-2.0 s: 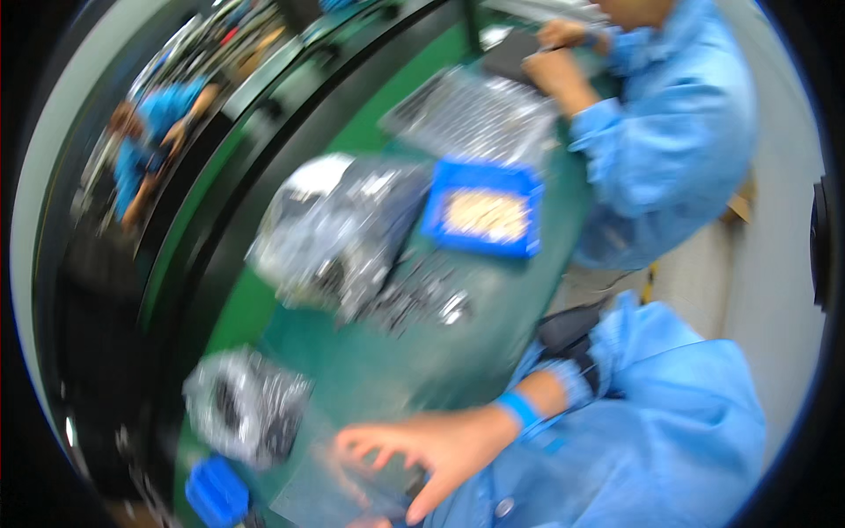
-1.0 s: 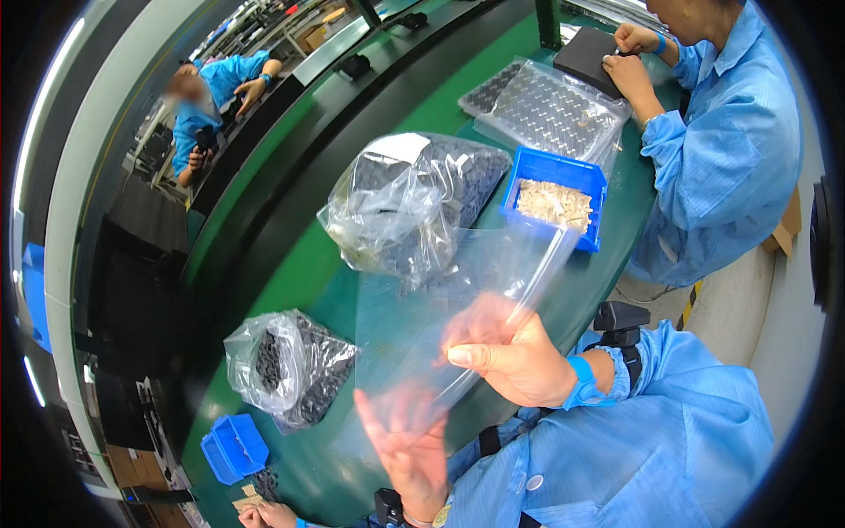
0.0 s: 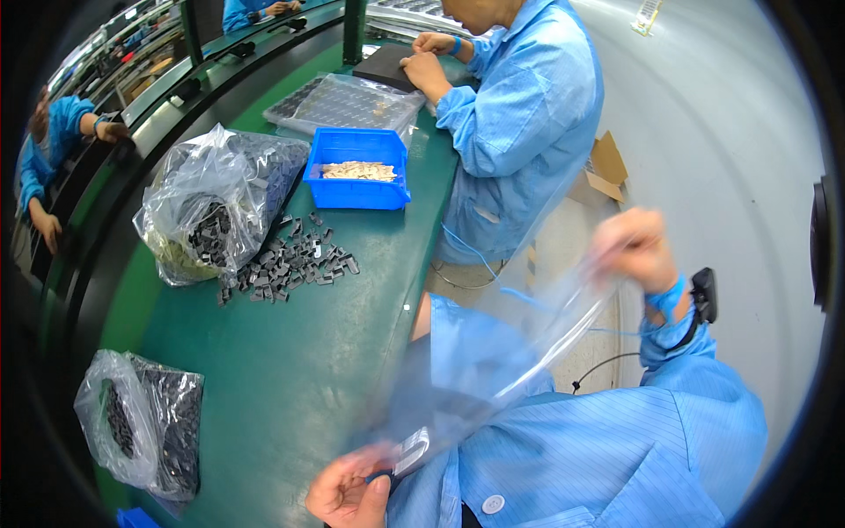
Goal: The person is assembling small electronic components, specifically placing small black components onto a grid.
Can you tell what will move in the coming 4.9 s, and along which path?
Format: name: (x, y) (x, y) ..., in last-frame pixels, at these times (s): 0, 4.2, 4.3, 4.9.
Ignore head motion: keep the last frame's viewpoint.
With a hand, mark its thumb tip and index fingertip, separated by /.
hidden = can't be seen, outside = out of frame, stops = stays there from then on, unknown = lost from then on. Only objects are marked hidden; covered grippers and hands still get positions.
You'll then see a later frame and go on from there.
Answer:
right hand: (606, 257)/(597, 250) (314, 96)/(316, 93) (307, 106)/(306, 100) (299, 123)/(297, 115)

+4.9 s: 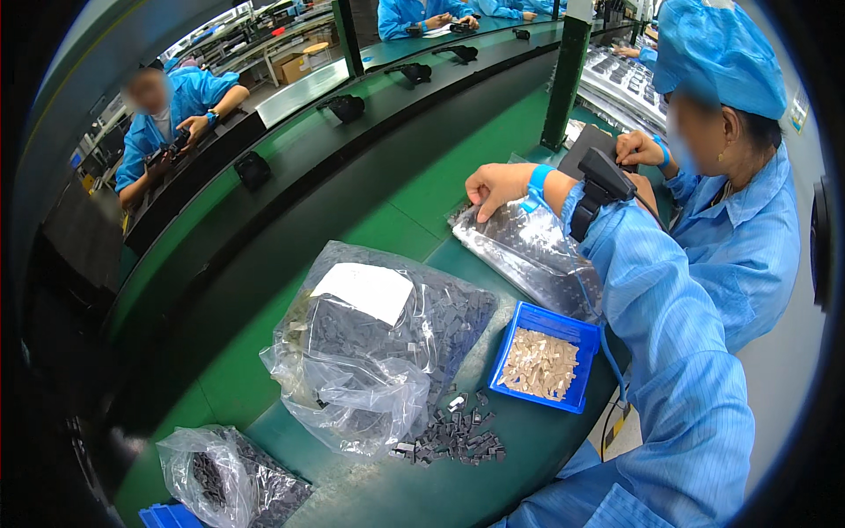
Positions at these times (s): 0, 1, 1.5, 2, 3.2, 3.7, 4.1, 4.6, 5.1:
grid sheet of black and tan adhesive pieces: (526, 253) (534, 251) hidden hidden (389, 527) (394, 515) (396, 527) outside outside
clear plastic cover film: hidden hidden hidden hidden (394, 517) (399, 511) (399, 525) outside outside
right hand: (481, 220)/(479, 206) (485, 193)/(477, 188) unknown

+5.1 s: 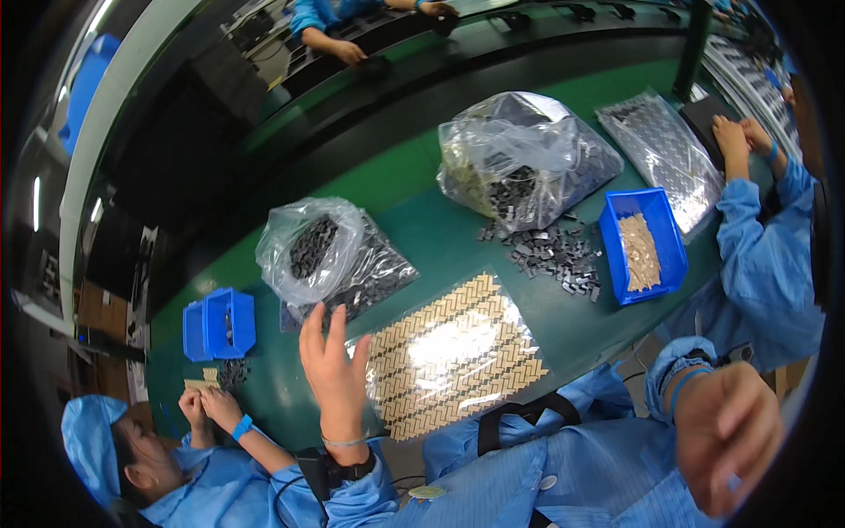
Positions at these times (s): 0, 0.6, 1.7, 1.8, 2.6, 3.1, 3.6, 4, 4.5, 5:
grid sheet of black and tan adhesive pieces: (449, 356) (449, 356) (449, 356) (449, 356) (449, 356) (452, 357) (290, 431) (196, 457) (200, 444) (236, 430)
clear plastic cover film: (449, 354) (449, 354) (449, 354) (430, 341) (435, 352) (466, 243) (415, 325) (436, 364) (434, 355) (434, 355)
left hand: (371, 346)/(351, 315) (446, 408)/(433, 366) (455, 401)/(454, 377) (453, 399)/(453, 379) (424, 400)/(374, 361) (464, 414)/(439, 364) (288, 476)/(282, 470) (212, 501)/(194, 499) (211, 489)/(191, 483) (264, 471)/(231, 461)
right hand: (685, 502)/(688, 512) (489, 390)/(469, 378) (478, 388)/(464, 378) (480, 389)/(464, 375) (468, 342)/(472, 354) (656, 104)/(626, 111) (512, 278)/(505, 297) (462, 301)/(464, 319) (468, 327)/(449, 302) (483, 298)/(466, 270)

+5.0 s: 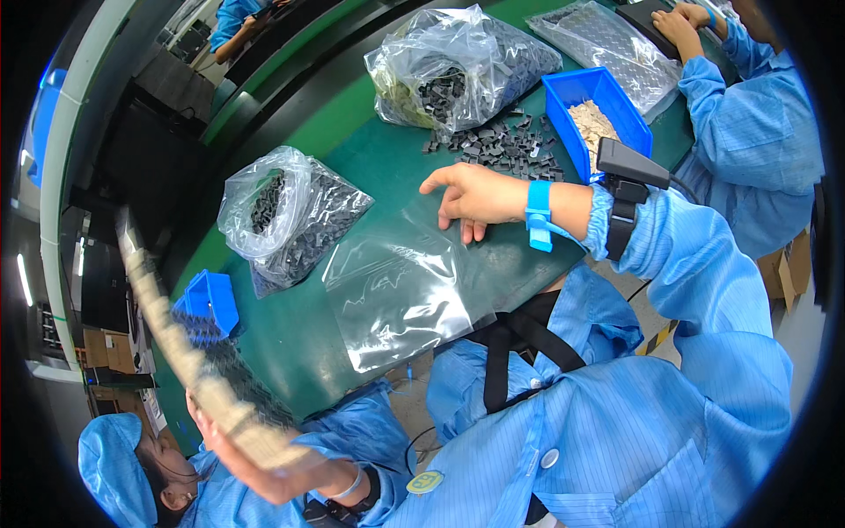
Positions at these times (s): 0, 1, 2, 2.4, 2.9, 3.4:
grid sheet of black and tan adhesive pieces: (205, 370) (409, 280) stops
left hand: (243, 423)/(209, 416) (466, 347)/(439, 305) (458, 352)/(460, 317) (287, 384)/(269, 354) (188, 279)/(182, 278) (187, 290)/(178, 288)
right hand: (453, 209)/(433, 189) (452, 190)/(457, 203) (446, 182)/(442, 165) (535, 240)/(535, 235) (557, 253)/(554, 244) (555, 191)/(554, 159)

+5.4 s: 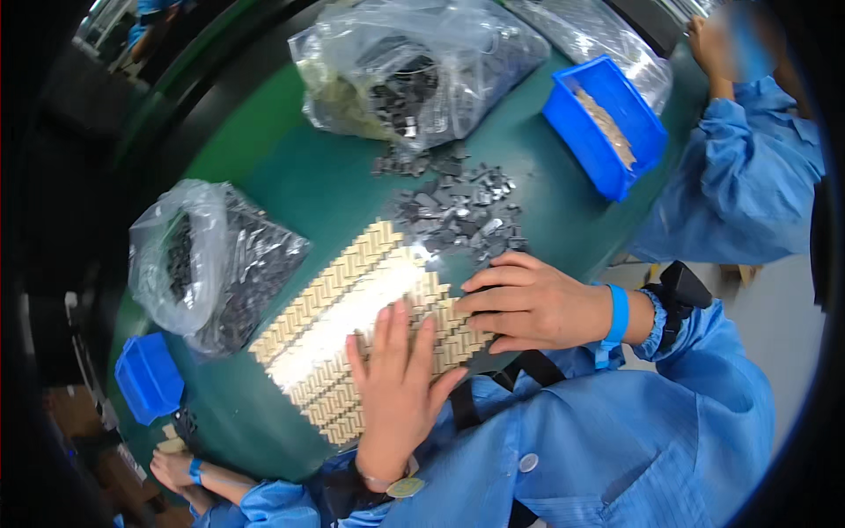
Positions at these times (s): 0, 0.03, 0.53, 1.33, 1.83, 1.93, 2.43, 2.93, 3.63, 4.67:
smaller plastic bag of black components: (214, 267) (214, 267) (214, 267) (214, 267) (214, 267) (214, 267) (214, 267) (214, 267) (214, 267) (242, 255)
left hand: (459, 376)/(428, 321) (462, 373)/(434, 320) (458, 358)/(446, 319) (465, 361)/(467, 330) (462, 358)/(461, 330) (461, 359)/(459, 332) (449, 361)/(442, 329) (445, 369)/(438, 344) (447, 362)/(442, 332) (185, 242)/(167, 239)
right hand: (499, 349)/(483, 325) (500, 348)/(482, 324) (493, 341)/(472, 318) (505, 345)/(498, 338) (486, 332)/(486, 326) (487, 331)/(486, 325) (476, 326)/(473, 314) (467, 320)/(464, 315) (469, 307)/(463, 305) (469, 325)/(465, 313)

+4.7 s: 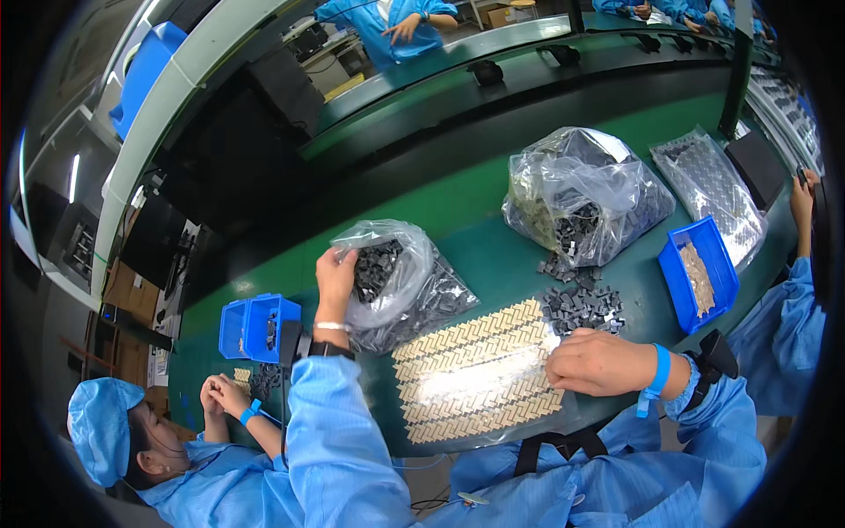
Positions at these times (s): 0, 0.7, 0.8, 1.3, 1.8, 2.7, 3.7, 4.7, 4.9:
smaller plastic bag of black components: (396, 284) (374, 295) (374, 295) (372, 294) (369, 299) (385, 298) (385, 298) (374, 288) (371, 288)
left hand: (355, 251)/(338, 241) (322, 272)/(293, 244) (371, 320)/(350, 272) (384, 339)/(397, 304) (373, 313)/(363, 287) (541, 441)/(557, 443) (552, 447)/(559, 442) (406, 349)/(405, 347) (402, 347)/(400, 346)
right hand: (558, 389)/(558, 380) (541, 405)/(539, 395) (544, 405)/(541, 396) (544, 400)/(544, 392) (544, 399)/(545, 392) (566, 449)/(567, 444) (549, 405)/(540, 389) (567, 402)/(549, 386) (573, 404)/(555, 390)

